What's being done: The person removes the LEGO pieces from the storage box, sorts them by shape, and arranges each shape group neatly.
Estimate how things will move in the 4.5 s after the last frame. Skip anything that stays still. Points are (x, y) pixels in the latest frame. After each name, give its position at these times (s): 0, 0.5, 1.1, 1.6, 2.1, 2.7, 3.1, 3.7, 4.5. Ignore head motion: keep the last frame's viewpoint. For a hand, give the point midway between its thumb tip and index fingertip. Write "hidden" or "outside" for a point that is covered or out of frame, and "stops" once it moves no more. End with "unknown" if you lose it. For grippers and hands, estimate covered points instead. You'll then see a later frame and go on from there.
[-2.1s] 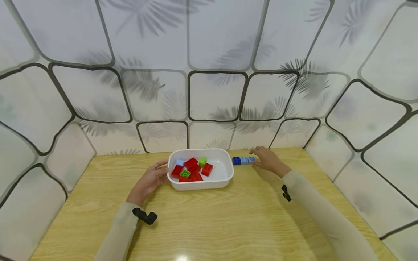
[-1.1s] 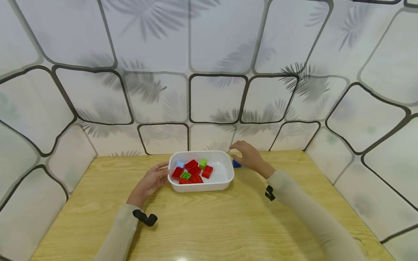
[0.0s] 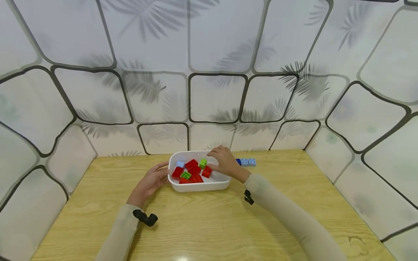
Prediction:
right hand: (207, 161) (204, 164) (204, 164) (205, 164) (203, 165) (203, 165) (201, 165) (204, 170) (199, 170)

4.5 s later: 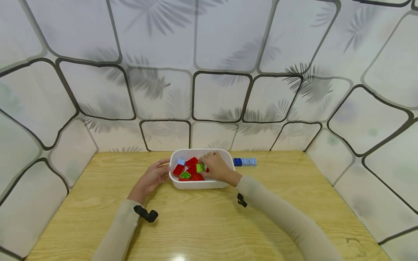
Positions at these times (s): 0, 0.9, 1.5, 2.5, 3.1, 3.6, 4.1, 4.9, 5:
lime green square LEGO brick: (201, 168) (210, 161) (224, 153) (255, 153) (262, 156) (264, 159) (261, 161) stops
right hand: (200, 169) (209, 160) (222, 153) (254, 152) (260, 157) (261, 160) stops

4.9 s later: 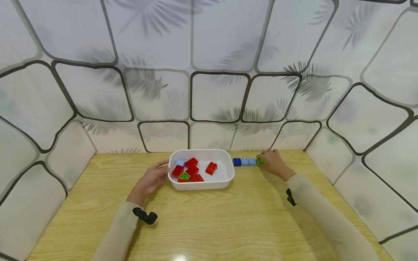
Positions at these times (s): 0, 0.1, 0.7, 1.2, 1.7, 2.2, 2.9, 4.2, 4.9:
right hand: (258, 162) (258, 162) (258, 161) (258, 160) (251, 156) (234, 153) (202, 155) (180, 163) (179, 166)

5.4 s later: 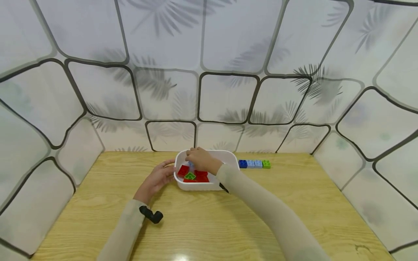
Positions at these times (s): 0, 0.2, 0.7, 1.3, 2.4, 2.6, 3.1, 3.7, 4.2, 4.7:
light blue square LEGO brick: (191, 166) (192, 166) (194, 165) (201, 163) (249, 152) (260, 152) (276, 157) (279, 161) (277, 164) (276, 164)
right hand: (190, 163) (191, 163) (194, 162) (202, 162) (250, 152) (261, 152) (276, 157) (279, 161) stops

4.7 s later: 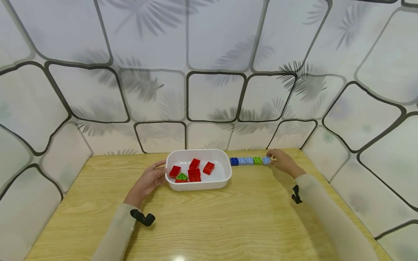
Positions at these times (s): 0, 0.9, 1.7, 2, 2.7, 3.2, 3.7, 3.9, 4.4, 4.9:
right hand: (267, 160) (266, 160) (265, 160) (264, 159) (262, 155) (246, 149) (226, 149) (218, 150) (199, 158) (186, 168)

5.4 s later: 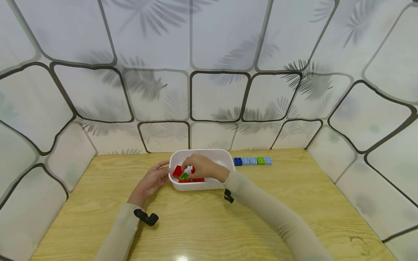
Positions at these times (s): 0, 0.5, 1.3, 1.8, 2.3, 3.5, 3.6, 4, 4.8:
lime green square LEGO brick: (184, 176) (184, 176) (183, 174) (182, 174) (184, 174) (218, 162) (223, 160) (239, 154) (275, 157)
right hand: (186, 175) (185, 176) (181, 175) (179, 176) (183, 175) (219, 162) (224, 161) (240, 154) (274, 156)

